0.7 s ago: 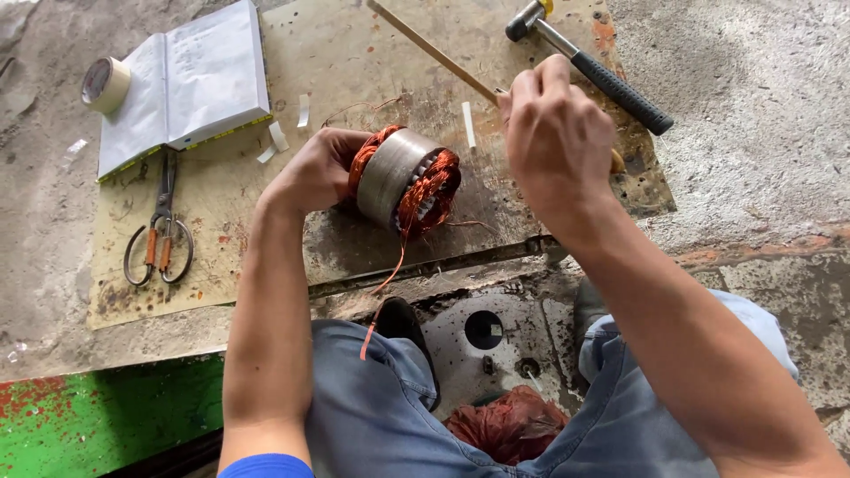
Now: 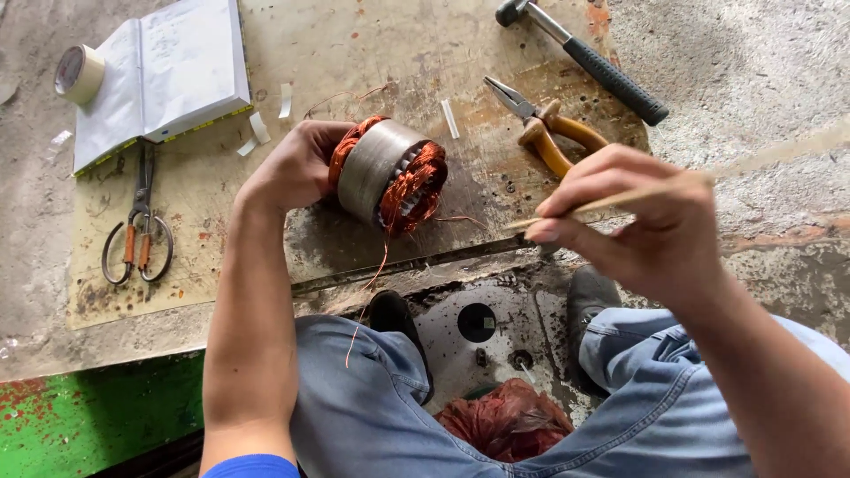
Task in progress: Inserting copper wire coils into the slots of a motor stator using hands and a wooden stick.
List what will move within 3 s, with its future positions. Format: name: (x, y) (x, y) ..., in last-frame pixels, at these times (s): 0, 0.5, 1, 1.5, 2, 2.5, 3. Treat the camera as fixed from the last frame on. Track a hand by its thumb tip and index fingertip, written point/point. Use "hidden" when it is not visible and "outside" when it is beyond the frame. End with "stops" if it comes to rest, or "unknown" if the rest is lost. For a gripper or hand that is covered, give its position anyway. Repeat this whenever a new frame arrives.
long wooden stick: (664, 189) (620, 310) (589, 293) (599, 316) (597, 301) (579, 301) (587, 311)
right hand: (537, 225)/(552, 211) (489, 232)/(465, 199) (474, 226)/(441, 192) (481, 241)/(451, 210) (479, 229)/(451, 194) (468, 229)/(438, 193) (474, 234)/(442, 203)

